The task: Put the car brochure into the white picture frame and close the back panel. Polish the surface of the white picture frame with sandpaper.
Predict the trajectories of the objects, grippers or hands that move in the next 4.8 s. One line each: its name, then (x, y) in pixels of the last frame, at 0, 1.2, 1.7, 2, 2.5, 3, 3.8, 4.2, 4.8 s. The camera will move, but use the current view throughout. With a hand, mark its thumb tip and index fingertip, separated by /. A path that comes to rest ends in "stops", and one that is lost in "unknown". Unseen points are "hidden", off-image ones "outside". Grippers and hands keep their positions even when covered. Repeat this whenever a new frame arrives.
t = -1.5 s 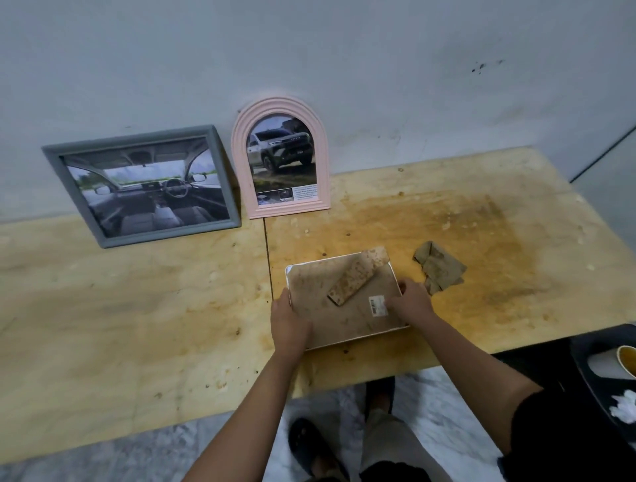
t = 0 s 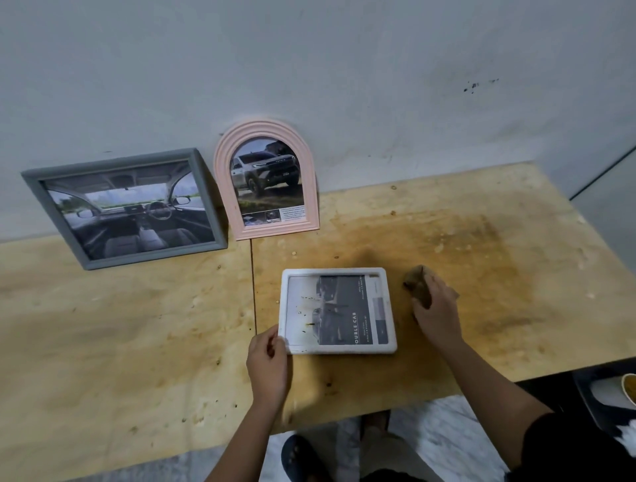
white picture frame: (336, 311) (352, 315) stops
brown cloth-like sandpaper: (417, 283) (347, 261) (345, 188) (377, 112) (382, 78) (397, 69) (408, 125) (392, 120) (352, 151)
left hand: (277, 336)/(277, 324) (288, 285)/(296, 284) (325, 175)/(330, 175) (348, 66)/(346, 65) outside (342, 32)/(341, 42) (398, 86)/(421, 106) (390, 97)/(382, 99) (340, 109)/(333, 108)
right hand: (417, 301)/(427, 275) (345, 249)/(339, 248) (363, 150)/(355, 155) (413, 75)/(387, 83) (409, 84)/(415, 74) outside/(477, 0) outside/(416, 10) (413, 18)/(423, 16) (373, 136)/(389, 131)

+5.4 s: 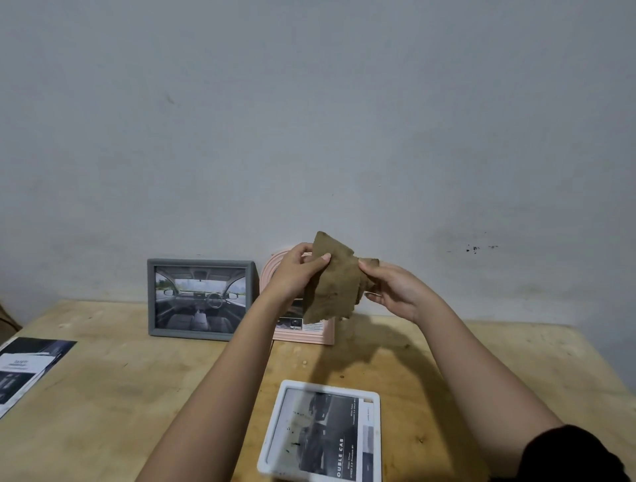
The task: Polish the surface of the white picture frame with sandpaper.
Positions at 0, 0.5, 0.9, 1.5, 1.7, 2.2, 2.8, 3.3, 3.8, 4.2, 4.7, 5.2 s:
white picture frame: (322, 433) (322, 433) (322, 433) (322, 433) (322, 433) (307, 418) (307, 433) (309, 424) (307, 417) (310, 419) (308, 429) (298, 442)
brown cloth-like sandpaper: (335, 280) (347, 296) (348, 301) (345, 351) (320, 375) (272, 422) (288, 387) (286, 383) (305, 381) (358, 390) (374, 416) (370, 481)
left hand: (330, 251)/(327, 249) (338, 292)/(334, 278) (328, 281)/(328, 286) (254, 390)/(260, 391) (248, 468)/(249, 465) (259, 464)/(258, 458) (260, 462)/(260, 459) (271, 422)/(265, 438) (269, 416)/(267, 417) (274, 420)/(268, 417) (277, 422)/(274, 419) (276, 441)/(272, 439)
right hand: (357, 264)/(350, 266) (347, 292)/(355, 288) (348, 288)/(348, 286) (345, 330)/(334, 339) (326, 339)/(310, 360) (264, 458)/(251, 431) (288, 393)/(275, 394) (278, 400)/(276, 391) (303, 390)/(295, 376) (363, 395)/(355, 380) (379, 425)/(374, 418) outside/(372, 473)

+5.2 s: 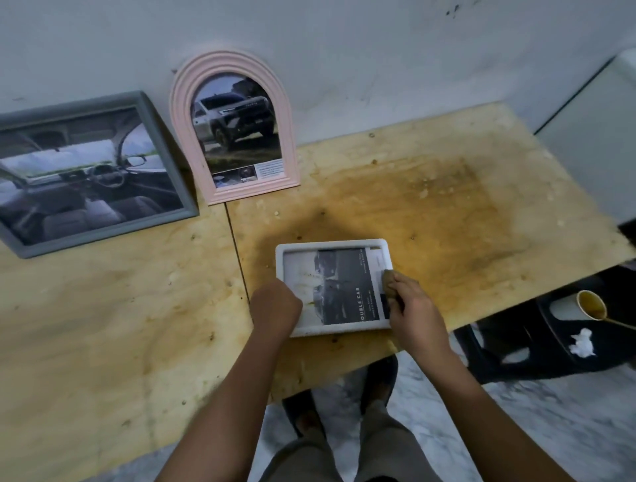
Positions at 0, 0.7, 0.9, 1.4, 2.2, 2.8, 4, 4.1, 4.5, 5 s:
white picture frame: (334, 287) (333, 291) (335, 291) (336, 280) (339, 281) (336, 278) (343, 270) (344, 268) (341, 273) (339, 272)
brown cloth-like sandpaper: (391, 285) (378, 242) (387, 251) (388, 241) (375, 312) (362, 345) (303, 243) (298, 251) (361, 208) (347, 245)
left hand: (288, 295)/(282, 295) (274, 281)/(266, 285) (275, 299)/(273, 293) (285, 288)/(281, 281) (283, 288)/(283, 289) (282, 277)/(276, 283) (284, 288)/(266, 279) (285, 290)/(268, 281) (285, 292)/(269, 286) (299, 305)/(279, 296)
right hand: (394, 298)/(390, 278) (387, 252)/(377, 240) (395, 262)/(386, 249) (394, 250)/(392, 234) (359, 324)/(364, 318) (381, 324)/(377, 339) (302, 266)/(279, 249) (300, 271)/(277, 262) (371, 199)/(360, 187) (329, 260)/(329, 232)

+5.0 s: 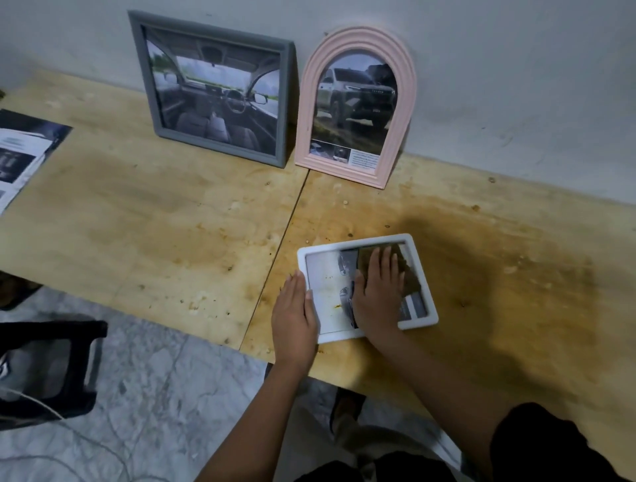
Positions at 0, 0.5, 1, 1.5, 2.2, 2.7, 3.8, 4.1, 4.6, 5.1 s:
white picture frame: (363, 287) (368, 286) (367, 285) (361, 288) (365, 290) (366, 290) (369, 283) (367, 288) (364, 289) (396, 228)
brown cloth-like sandpaper: (388, 268) (340, 273) (346, 299) (387, 293) (319, 246) (410, 244) (466, 330) (499, 307) (482, 316) (482, 316)
left hand: (308, 291)/(299, 273) (303, 294)/(298, 274) (305, 295)/(298, 274) (303, 296)/(298, 273) (312, 298)/(297, 274) (309, 298)/(296, 273) (314, 298)/(297, 274) (313, 296)/(297, 272) (314, 305)/(299, 282) (311, 213)/(337, 213)
right hand: (360, 271)/(379, 247) (325, 294)/(318, 266) (366, 320)/(331, 315) (405, 308)/(375, 306) (321, 245)/(302, 240) (423, 258)/(403, 239) (483, 320)/(462, 315) (517, 300)/(509, 291) (427, 299)/(426, 292) (452, 268)/(461, 247)

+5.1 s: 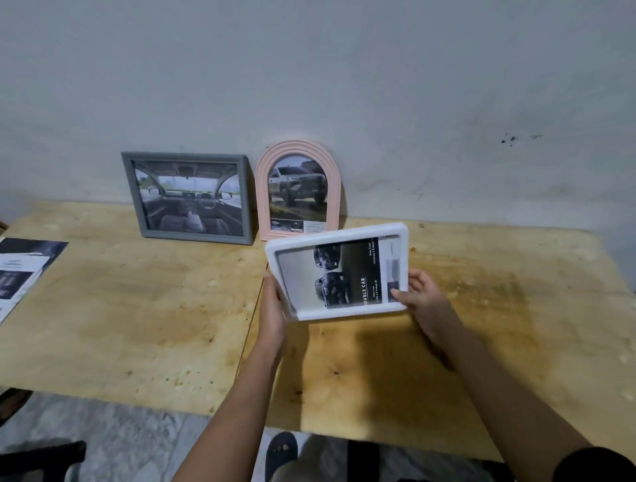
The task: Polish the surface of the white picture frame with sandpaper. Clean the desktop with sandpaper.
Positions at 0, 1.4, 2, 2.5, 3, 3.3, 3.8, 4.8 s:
white picture frame: (340, 272) (389, 231) (413, 222) (418, 225) stops
brown cloth-like sandpaper: (440, 350) (440, 350) (440, 350) (440, 350) (433, 327) (380, 341) (293, 294) (253, 357)
left hand: (269, 272)/(291, 269) (388, 163)/(392, 188) (372, 188)/(370, 185) (370, 213)/(376, 221) (229, 297)/(228, 293) (196, 311)/(201, 297) (183, 315)/(193, 297) (181, 317)/(192, 294)
right hand: (391, 296)/(394, 278) (419, 199)/(384, 222) unknown

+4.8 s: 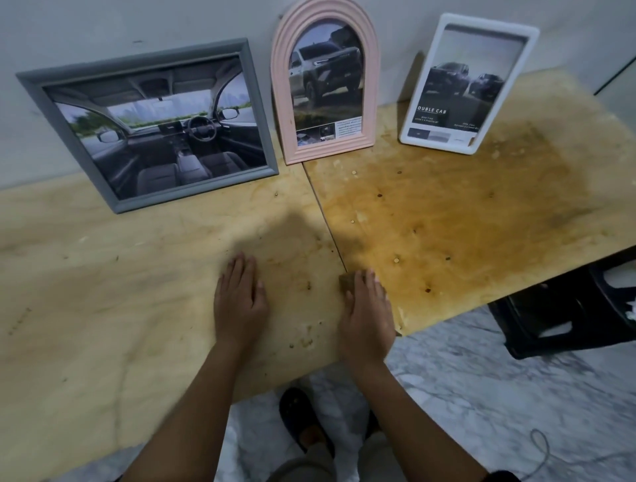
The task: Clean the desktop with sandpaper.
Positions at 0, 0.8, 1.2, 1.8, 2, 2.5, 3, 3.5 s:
brown cloth-like sandpaper: (353, 286) (324, 335) (322, 207) (269, 257) (288, 288) (311, 290) (313, 209) (354, 271)
left hand: (260, 282)/(250, 254) (228, 304)/(215, 278) (229, 305)/(197, 280) (229, 306)/(201, 285) (229, 306)/(204, 289) (263, 281)/(261, 268) (259, 169)/(268, 183) (301, 237)/(306, 249)
right hand: (353, 292)/(360, 273) (330, 333)/(318, 326) (326, 206)/(330, 191) (260, 268)/(248, 251) (280, 298)/(265, 283) (290, 280)/(292, 274) (309, 192)/(340, 189) (380, 255)/(384, 246)

